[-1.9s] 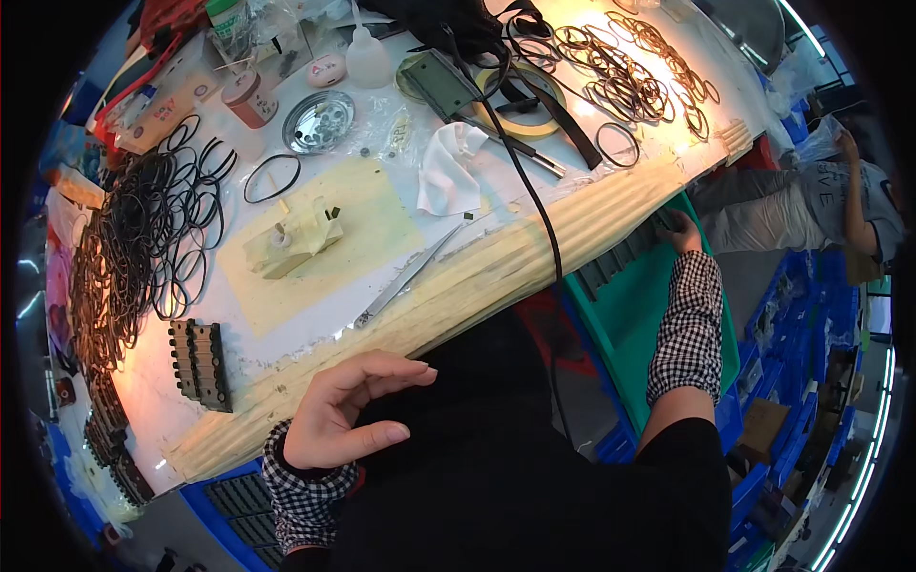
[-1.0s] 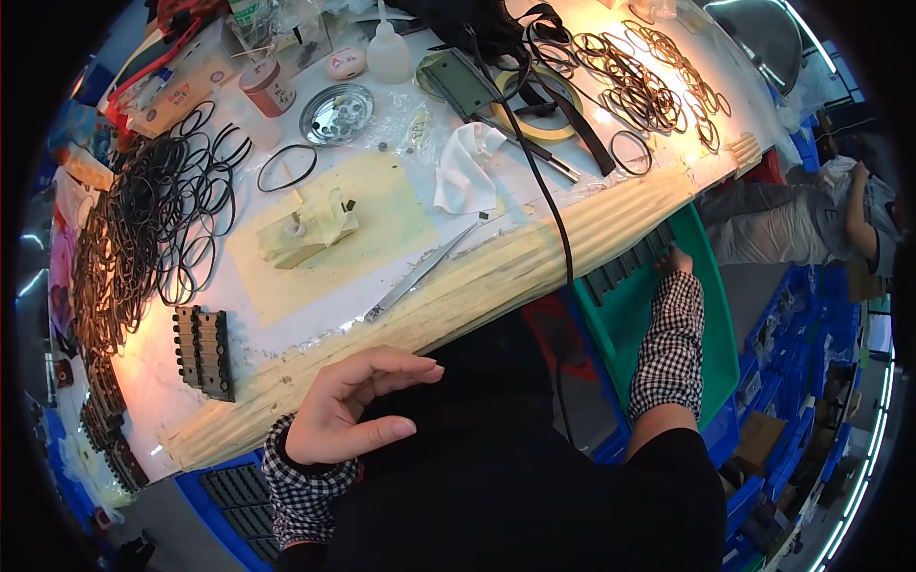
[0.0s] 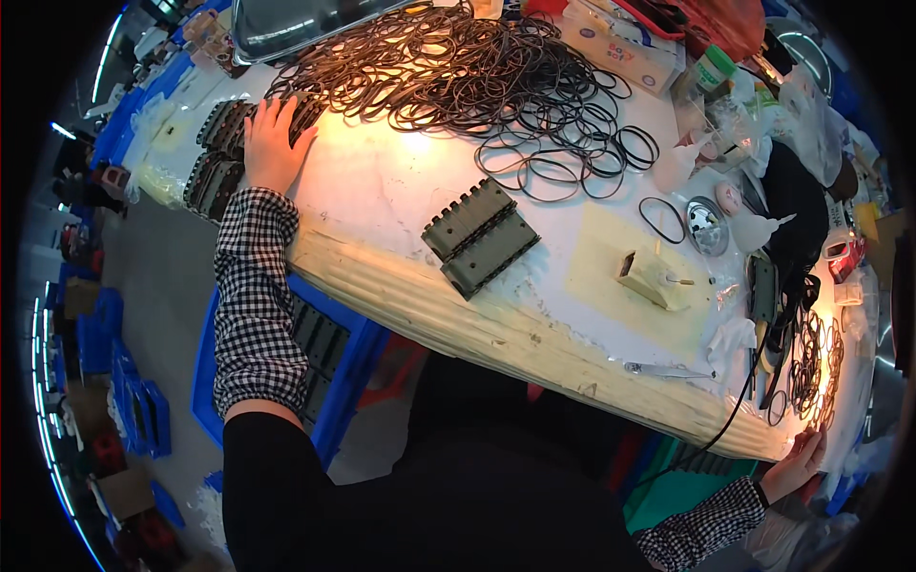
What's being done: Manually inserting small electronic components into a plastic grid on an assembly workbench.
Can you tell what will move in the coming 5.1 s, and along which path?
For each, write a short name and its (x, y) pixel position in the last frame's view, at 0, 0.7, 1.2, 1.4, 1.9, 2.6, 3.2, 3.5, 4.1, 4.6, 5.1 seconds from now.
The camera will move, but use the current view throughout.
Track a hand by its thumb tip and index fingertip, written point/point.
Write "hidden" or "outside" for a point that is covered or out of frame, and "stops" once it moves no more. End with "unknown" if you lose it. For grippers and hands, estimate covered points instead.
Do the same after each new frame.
stack of dark green toy tank chassis: (291, 117) (292, 117) (296, 115) (288, 114) (282, 117) (291, 119) (580, 396) (632, 414) (684, 387) (652, 327) (654, 303)
left hand: (307, 125)/(288, 96) (300, 112)/(276, 103) (309, 124)/(282, 101) (302, 122)/(275, 100) (292, 118)/(272, 99) (301, 126)/(285, 106) (510, 389)/(564, 270) (565, 408)/(620, 286) (608, 366)/(650, 300) (573, 322)/(592, 251) (575, 320)/(588, 253)
right hand: (817, 440)/(823, 427) (802, 442)/(806, 429) (800, 441)/(804, 427) (799, 440)/(802, 425) (797, 439)/(800, 425) (796, 443)/(799, 428) (602, 391)/(652, 293) (593, 391)/(610, 322) (623, 360)/(668, 297) (679, 337)/(725, 281) (696, 292)/(706, 282)

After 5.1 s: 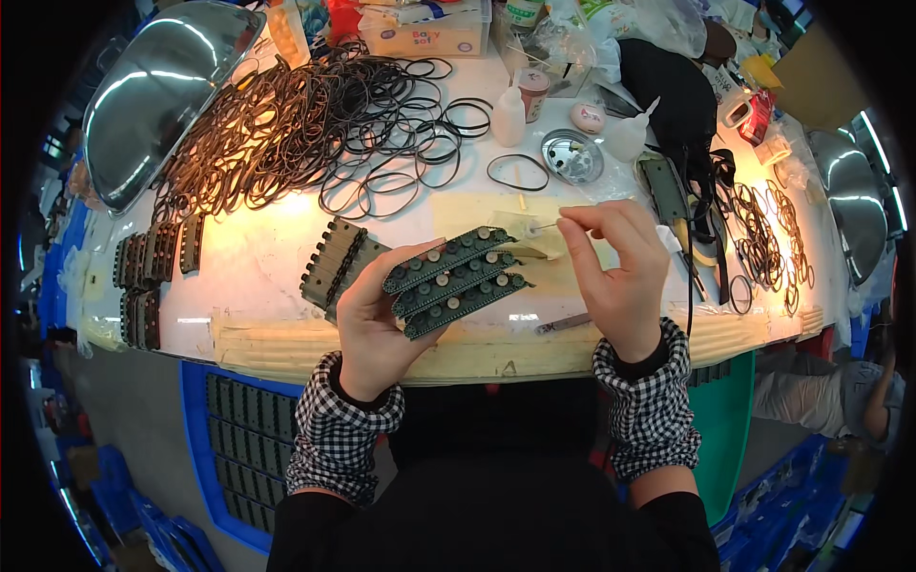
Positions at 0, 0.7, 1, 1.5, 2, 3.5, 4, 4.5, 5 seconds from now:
stack of dark green toy tank chassis: (455, 280) (470, 295) (470, 295) (462, 290) (461, 290) (426, 275) (425, 273) (430, 270) (441, 280)
thin glue applicator needle: (548, 225) (527, 240) (524, 241) (530, 247) (526, 251) (629, 309) (654, 285) (546, 225) (526, 258)
left hand: (456, 312)/(435, 246) (477, 326)/(457, 258) (472, 325)/(457, 256) (469, 320)/(449, 253) (468, 322)/(447, 252) (423, 303)/(397, 242) (423, 303)/(395, 243) (432, 299)/(404, 238) (444, 305)/(416, 239)
right hand: (571, 229)/(576, 214) (577, 227)/(564, 223) (575, 227)/(563, 224) (574, 236)/(560, 235) (565, 239)/(555, 239) (650, 309)/(651, 298) (685, 277)/(675, 277) (566, 222)/(571, 215) (574, 242)/(564, 238)

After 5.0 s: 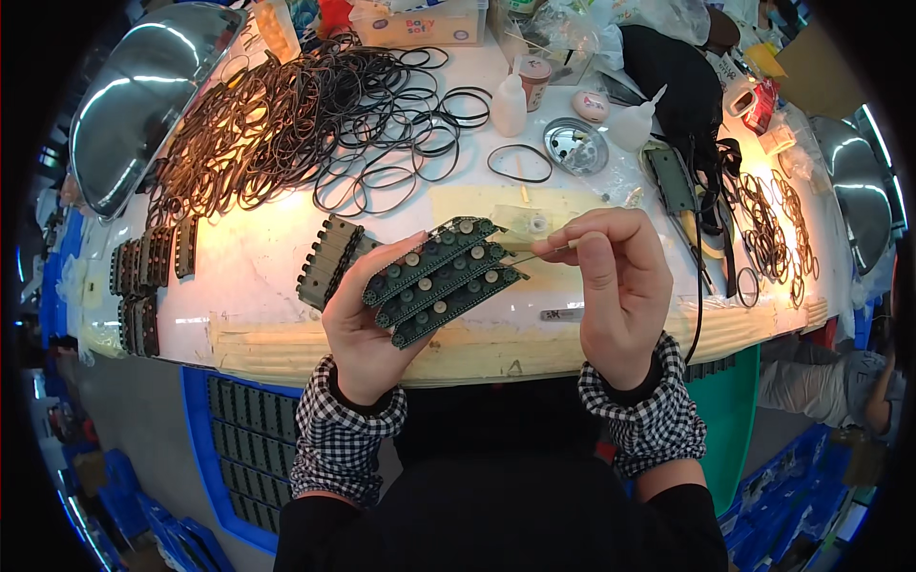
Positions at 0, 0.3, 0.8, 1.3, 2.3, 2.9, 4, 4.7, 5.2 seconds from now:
stack of dark green toy tank chassis: (442, 280) (443, 281) (443, 280) (442, 279) (466, 294) (460, 288) stops
thin glue applicator needle: (532, 257) (525, 263) (516, 261) (554, 222) (498, 244) (563, 227) (569, 215) (517, 277) (570, 227)
left hand: (446, 306)/(415, 238) (450, 309)/(419, 238) (455, 305)/(422, 237) (452, 308)/(418, 238) (473, 331)/(451, 256) (467, 321)/(444, 249) (466, 318)/(439, 246) stops
right hand: (583, 240)/(571, 235) (568, 243)/(559, 241) (561, 241)/(555, 241) (579, 218)/(584, 216) (538, 231)/(533, 226) (585, 224)/(592, 222) (595, 215)/(598, 216) (533, 268)/(536, 260) (598, 223)/(599, 222)

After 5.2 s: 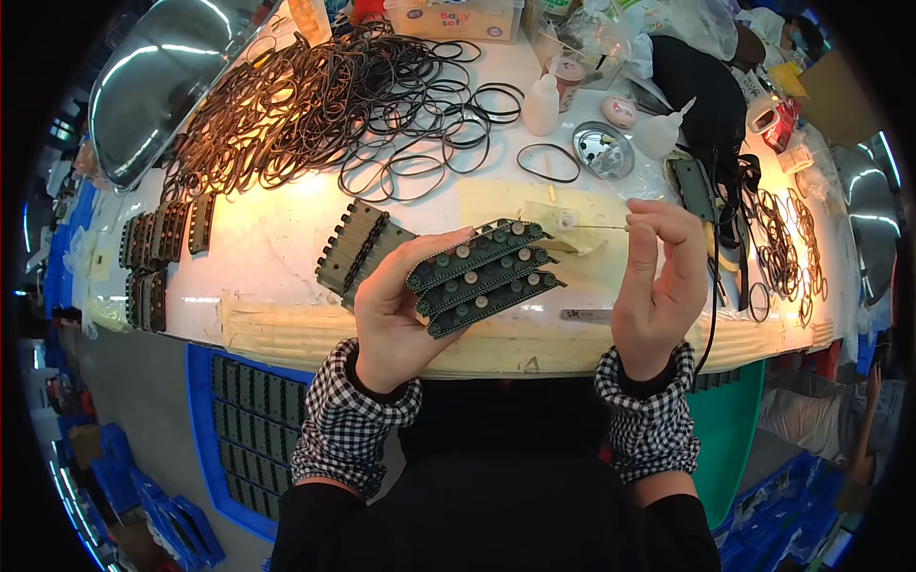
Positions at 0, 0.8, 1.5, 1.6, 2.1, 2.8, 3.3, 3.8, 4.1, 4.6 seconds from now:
stack of dark green toy tank chassis: (482, 277) (487, 286) (487, 277) (488, 276) (485, 280) (488, 277) (489, 278) (482, 279) (487, 277) (502, 292)
thin glue applicator needle: (600, 227) (518, 248) (589, 212) (576, 221) (517, 270) (591, 211) (546, 284) (507, 290) (605, 225) (560, 258)
left hand: (484, 308)/(466, 233) (500, 319)/(486, 243) (495, 311)/(476, 236) (493, 307)/(477, 234) (495, 309)/(479, 236) (494, 309)/(476, 235) (493, 307)/(475, 233) (494, 308)/(476, 234) (492, 310)/(473, 234) (502, 323)/(493, 251)
right hand: (626, 226)/(628, 225) (534, 245)/(538, 245) (613, 209)/(623, 210) (602, 214)/(612, 213) (530, 262)/(539, 259) (620, 212)/(626, 213) (565, 266)/(573, 266) (522, 278)/(533, 277) (631, 222)/(634, 224) (584, 245)/(594, 240)

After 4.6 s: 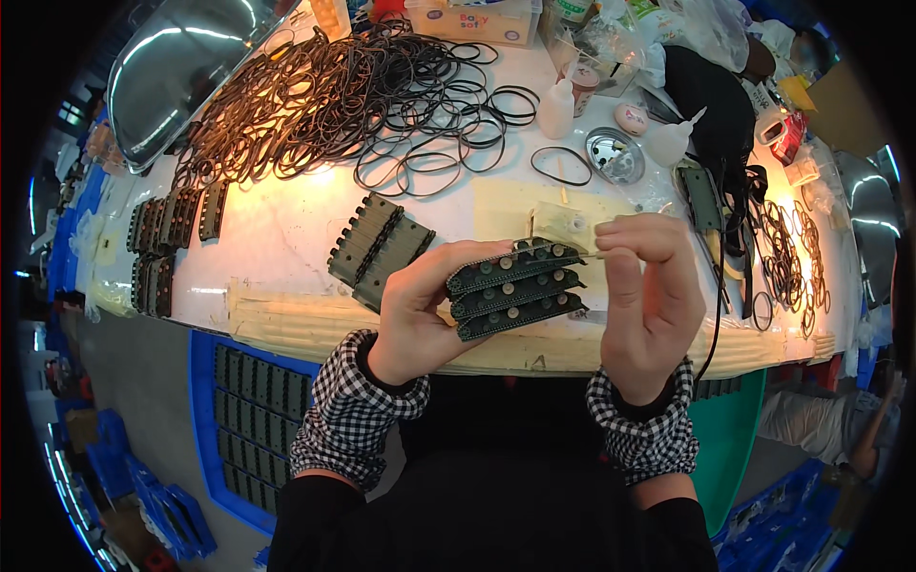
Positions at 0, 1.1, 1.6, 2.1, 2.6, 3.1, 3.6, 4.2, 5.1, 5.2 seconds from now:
stack of dark green toy tank chassis: (515, 289) (526, 302) (519, 304) (525, 300) (524, 300) (520, 302) (527, 303) (531, 338) stops
thin glue applicator needle: (575, 256) (590, 221) (526, 271) (595, 241) (580, 266) (523, 306) (603, 218) (526, 289) (512, 309) (510, 310)
left hand: (513, 320)/(508, 248) (519, 331)/(522, 264) (521, 330)/(523, 268) (519, 326)/(523, 264) (519, 331)/(522, 265) (520, 329)/(520, 266) (521, 334)/(528, 269) (520, 364)/(547, 283) (520, 365)/(535, 304) (519, 365)/(535, 303)
right hand: (599, 244)/(608, 240) (617, 216)/(627, 214) (547, 275)/(553, 273) (611, 238)/(614, 238) (609, 252)/(615, 253) (540, 297)/(550, 293) (631, 217)/(640, 219) (550, 265)/(544, 265) (528, 290)/(535, 287) (527, 289)/(535, 286)

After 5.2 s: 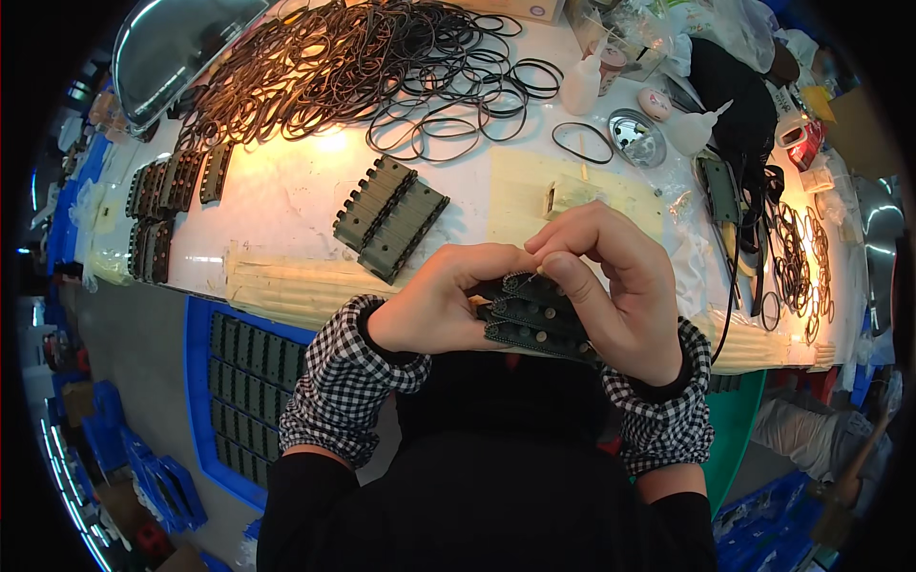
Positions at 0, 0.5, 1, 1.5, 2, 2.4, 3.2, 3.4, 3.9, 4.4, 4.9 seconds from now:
stack of dark green toy tank chassis: (541, 316) (540, 316) (547, 322) (545, 320) (537, 316) (536, 316) (539, 293) (540, 276) (569, 279) (576, 244) (556, 279)
thin glue applicator needle: (527, 282) (523, 279) (609, 197) (616, 197) (524, 301) (512, 302) (617, 193) (617, 193) (617, 193) hidden hidden
left hand: (529, 342)/(549, 278) (534, 341)/(545, 278) (533, 345)/(557, 286) (530, 347)/(555, 284) (527, 343)/(546, 285) (523, 341)/(540, 283) (526, 320)/(542, 257) (526, 301)/(544, 239) (538, 325)/(564, 178) (537, 326)/(528, 202) (508, 326)/(517, 223)
right hand: (546, 260)/(554, 258) (542, 255)/(550, 253) (634, 190)/(638, 190) (643, 193)/(652, 191) (543, 282)/(553, 279) (532, 283)/(540, 281) (619, 212)/(638, 177) (585, 297)/(596, 202) (541, 308)/(571, 221) (524, 311)/(555, 228) (529, 355)/(658, 177)

